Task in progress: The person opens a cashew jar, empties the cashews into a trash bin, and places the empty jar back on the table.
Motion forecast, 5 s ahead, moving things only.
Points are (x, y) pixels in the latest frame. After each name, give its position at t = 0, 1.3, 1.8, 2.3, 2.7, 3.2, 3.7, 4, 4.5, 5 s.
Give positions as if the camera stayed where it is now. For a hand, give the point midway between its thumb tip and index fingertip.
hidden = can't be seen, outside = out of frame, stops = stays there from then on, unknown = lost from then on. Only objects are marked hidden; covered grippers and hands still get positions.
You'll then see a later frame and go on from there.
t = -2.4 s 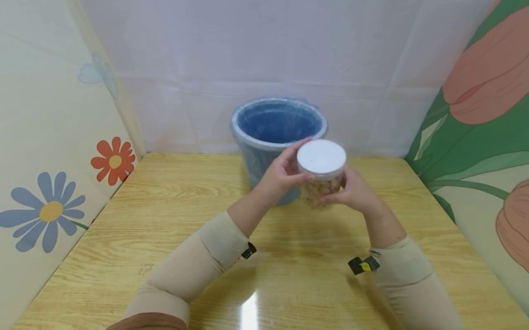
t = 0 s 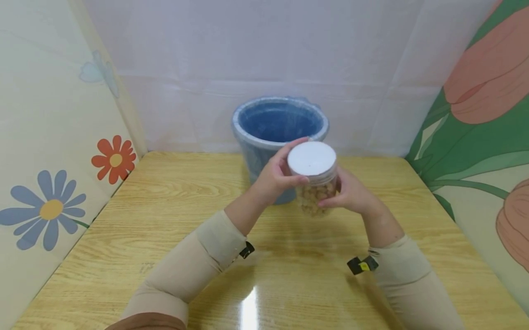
clear plastic jar of cashews: (316, 189) (341, 174) (344, 172) (346, 170) (347, 169) (349, 169) stops
white round jar lid: (312, 159) (296, 171) (292, 182) (288, 186) (289, 189) (289, 193) (293, 208) (292, 215) (290, 226) (288, 229)
left hand: (298, 156) (283, 169) (281, 179) (277, 186) (276, 188) (278, 193) (283, 206) (284, 213) (282, 224) (278, 226)
right hand: (307, 183) (330, 174) (334, 172) (336, 171) (336, 171) (339, 170) stops

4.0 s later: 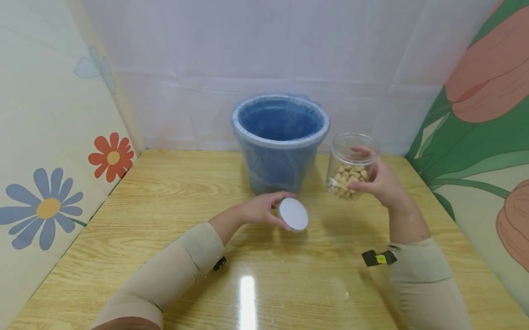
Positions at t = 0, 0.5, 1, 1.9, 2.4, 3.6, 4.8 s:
white round jar lid: (293, 214) (290, 225) (288, 228) (283, 225) stops
left hand: (284, 212) (282, 223) (278, 225) (271, 226) (271, 223) (280, 207) (247, 141)

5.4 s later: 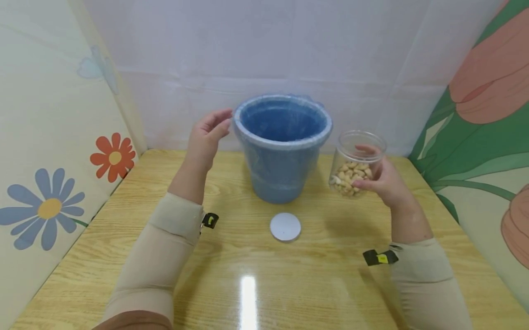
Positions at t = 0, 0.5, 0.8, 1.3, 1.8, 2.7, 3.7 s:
clear plastic jar of cashews: (357, 164) (358, 164) (358, 164) (360, 163) (363, 155) (369, 122) (356, 101)

